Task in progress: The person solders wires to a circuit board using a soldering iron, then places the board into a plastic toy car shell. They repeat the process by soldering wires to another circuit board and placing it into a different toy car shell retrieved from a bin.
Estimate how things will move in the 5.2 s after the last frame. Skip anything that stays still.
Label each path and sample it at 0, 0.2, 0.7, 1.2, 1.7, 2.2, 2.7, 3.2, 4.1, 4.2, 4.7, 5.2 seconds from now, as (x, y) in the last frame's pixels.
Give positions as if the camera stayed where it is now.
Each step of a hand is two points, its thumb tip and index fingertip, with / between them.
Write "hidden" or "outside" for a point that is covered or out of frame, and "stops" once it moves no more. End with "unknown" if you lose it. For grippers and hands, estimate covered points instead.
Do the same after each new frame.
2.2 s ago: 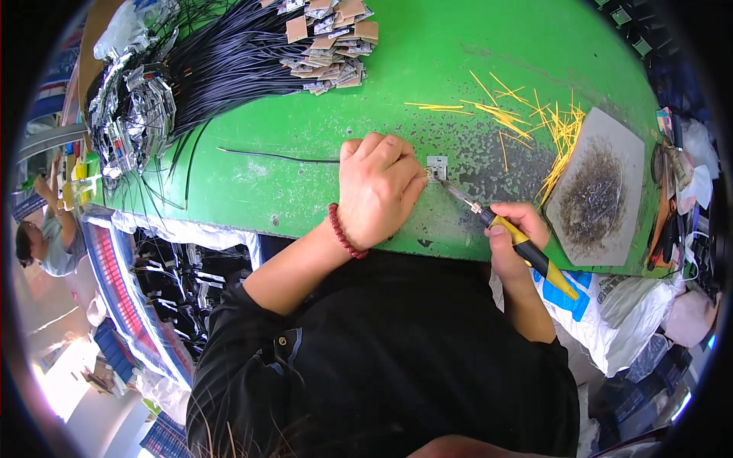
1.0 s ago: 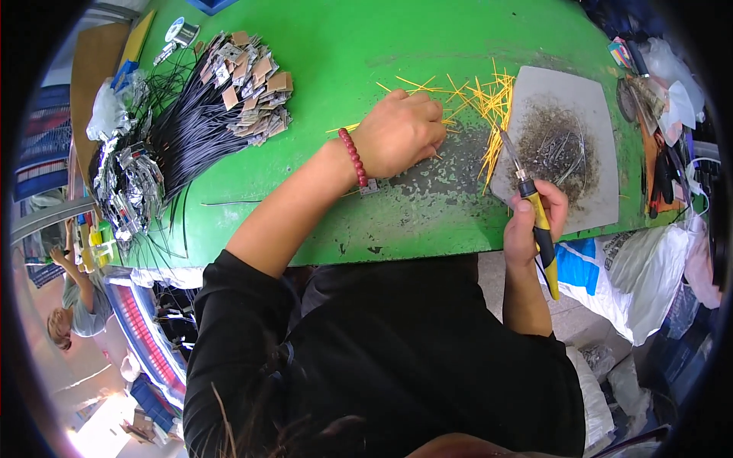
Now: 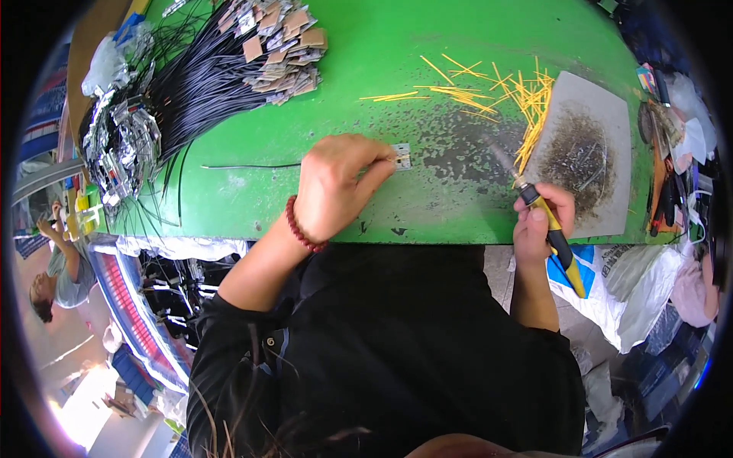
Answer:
yellow and black soldering iron: (544, 218) (500, 212) (485, 218) (484, 221) (456, 195) (466, 178) (464, 188) (571, 149) outside outside (381, 23) (427, 149)
silver metal piece with black wires: hidden hidden hidden hidden hidden hidden (100, 211) (150, 79) hidden hidden outside (224, 144)
short yellow wire: (392, 160) (386, 175) (388, 172) (388, 171) (378, 176) (367, 181) stops
left hand: (388, 164)/(383, 162) (376, 177)/(372, 176) (382, 171)/(378, 170) (384, 172)/(380, 171) (375, 171)/(372, 169) (176, 158)/(170, 158) (89, 239)/(99, 216) (141, 119)/(206, 66) outside outside outside (221, 160)/(221, 142)
right hand: (536, 209)/(540, 185) (474, 201)/(479, 185) (457, 206)/(467, 192) (451, 210)/(461, 194) (427, 192)/(433, 165) (441, 162)/(441, 137) (433, 167)/(434, 139) (483, 115)/(493, 60) unknown

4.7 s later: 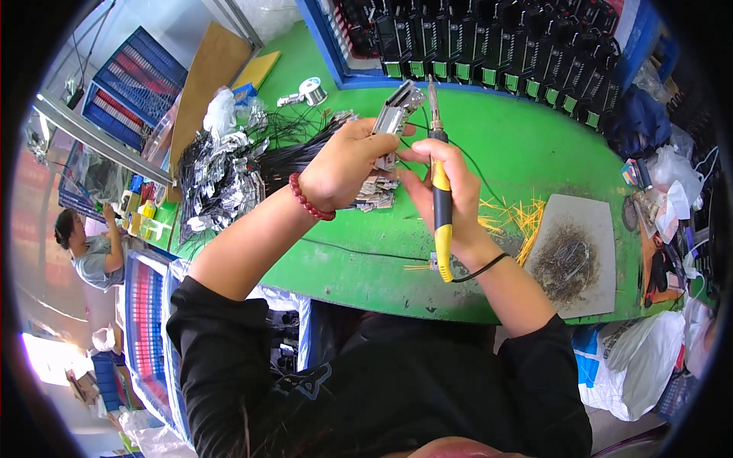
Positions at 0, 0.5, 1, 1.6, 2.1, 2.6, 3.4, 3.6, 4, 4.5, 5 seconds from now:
yellow and black soldering iron: (441, 179) (456, 250) (465, 264) (469, 278) (478, 276) (483, 285) (540, 299) (587, 336) (589, 337) (524, 299) (505, 291)
silver metal piece with black wires: (395, 117) (315, 225) (308, 230) (309, 246) stops
left hand: (397, 139)/(413, 136) (313, 234)/(315, 223) (331, 251)/(336, 226) (432, 278)/(432, 276) (430, 277)/(430, 272) (435, 274)/(433, 271) (434, 266)/(435, 263) (429, 267)/(429, 265) (428, 266)/(429, 263) (432, 263)/(430, 263) (434, 261)/(430, 262)
right hand: (404, 175)/(416, 147) (445, 247)/(437, 235) (448, 255)/(447, 243) (446, 275)/(452, 257) (451, 273)/(462, 252) (458, 277)/(467, 260) (538, 301)/(536, 271) (583, 322)/(585, 308) (582, 322)/(587, 314) (514, 293)/(518, 284) (489, 283)/(494, 278)

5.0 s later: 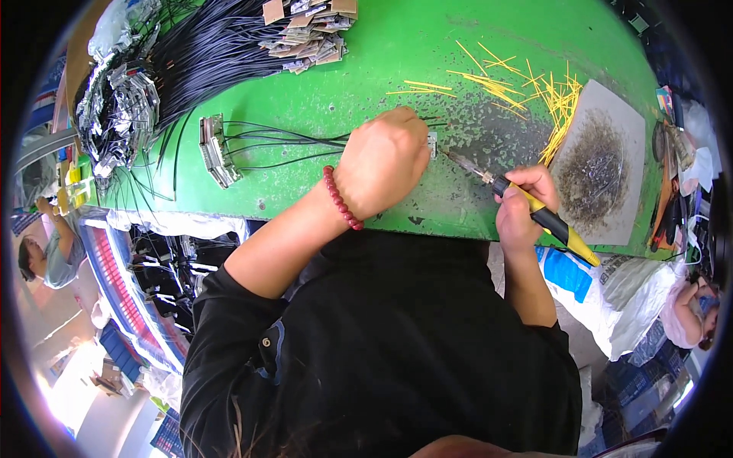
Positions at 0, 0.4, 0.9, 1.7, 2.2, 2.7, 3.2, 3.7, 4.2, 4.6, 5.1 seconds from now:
yellow and black soldering iron: (527, 204) (521, 203) (526, 204) (530, 203) (503, 158) (512, 170) (511, 173) (498, 171) (546, 197) (530, 197) (532, 196)
right hand: (505, 187)/(512, 179) (496, 187)/(502, 179) (502, 188)/(510, 181) (519, 188)/(528, 170) (460, 141)/(475, 113) (468, 146)/(485, 122) (462, 153)/(484, 124) (448, 160)/(471, 126) (535, 181)/(516, 145) (501, 179)/(507, 170) (508, 182)/(515, 171)

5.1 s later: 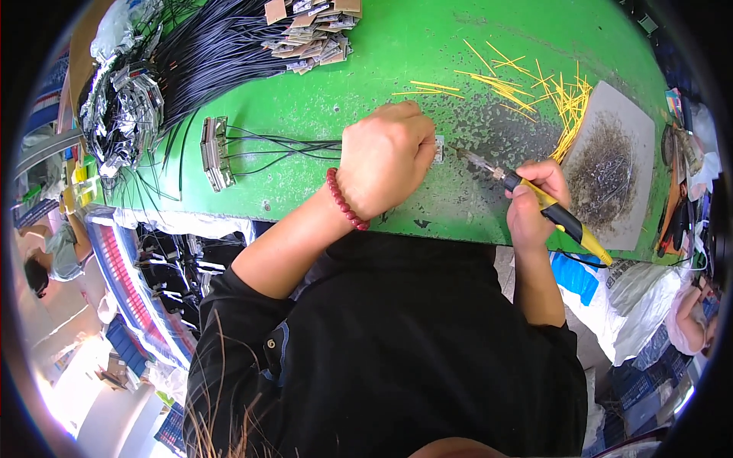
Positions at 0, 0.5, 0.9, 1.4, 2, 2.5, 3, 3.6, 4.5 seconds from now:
yellow and black soldering iron: (538, 200) (532, 203) (541, 199) (525, 190) (483, 189) (477, 193) (472, 189) (473, 187) (498, 168)
small circuit board with black lead: (439, 149) (439, 149) (439, 149) (439, 149) (422, 153) (425, 151) (427, 149) (431, 151) (435, 153)
silver metal piece with black wires: (216, 153) (216, 153) (216, 153) (216, 153) (212, 129) (217, 119) (221, 160) stops
left hand: (426, 142)/(421, 143) (427, 141)/(421, 141) (427, 139)/(422, 140) (407, 145)/(411, 129) (244, 147)/(245, 132) (236, 150)/(235, 132) (217, 147)/(216, 137) (112, 159)/(121, 143) (405, 162)/(403, 154)
right hand: (514, 185)/(522, 174) (503, 190)/(513, 175) (517, 188)/(524, 175) (501, 175)/(504, 144) (456, 161)/(451, 145) (455, 162)/(447, 150) (456, 163)/(447, 149) (454, 164)/(448, 149) (440, 156)/(467, 111)

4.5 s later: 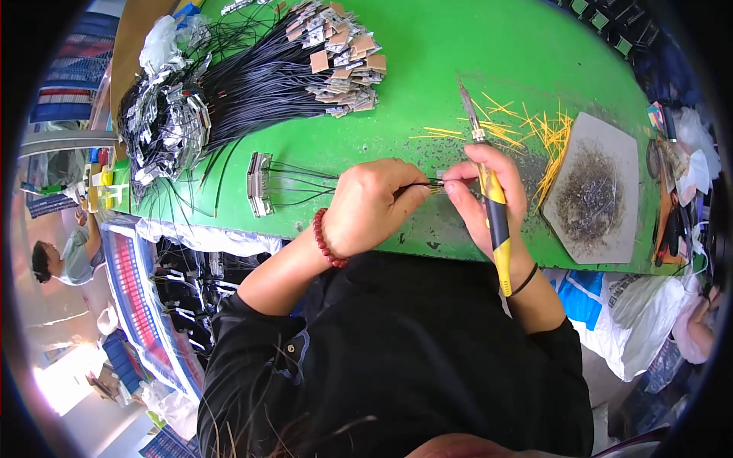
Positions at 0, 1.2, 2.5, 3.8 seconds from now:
yellow and black soldering iron: (490, 189) (499, 189) (582, 265) (531, 253)
left hand: (419, 189)/(418, 184) (424, 194)/(420, 191) (430, 196)/(432, 193) (429, 199)/(428, 196)
right hand: (446, 184)/(465, 146) (461, 183)/(467, 152) (585, 271)/(578, 229) (510, 240)/(519, 230)

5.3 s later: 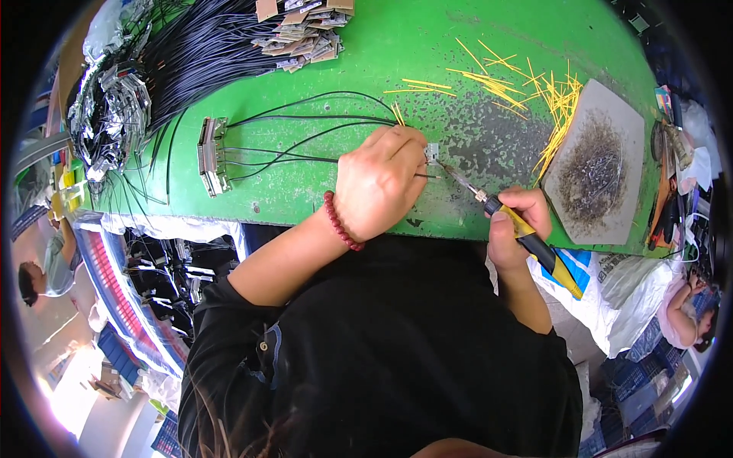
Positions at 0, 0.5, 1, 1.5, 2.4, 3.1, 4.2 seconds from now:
yellow and black soldering iron: (515, 224) (517, 223) (516, 218) (520, 214) (542, 201) (522, 213) (484, 167)
left hand: (414, 167)/(416, 165) (414, 161)/(413, 154) (418, 153)/(410, 147) (420, 156)/(416, 149) (421, 163)/(416, 154) (420, 162)/(415, 154) (426, 165)/(420, 151)
right hand: (493, 212)/(503, 199) (496, 209)/(505, 198) (496, 208)/(503, 196) (501, 201)/(510, 183) (541, 196)/(520, 151) (495, 200)/(500, 185) (452, 154)/(456, 128)

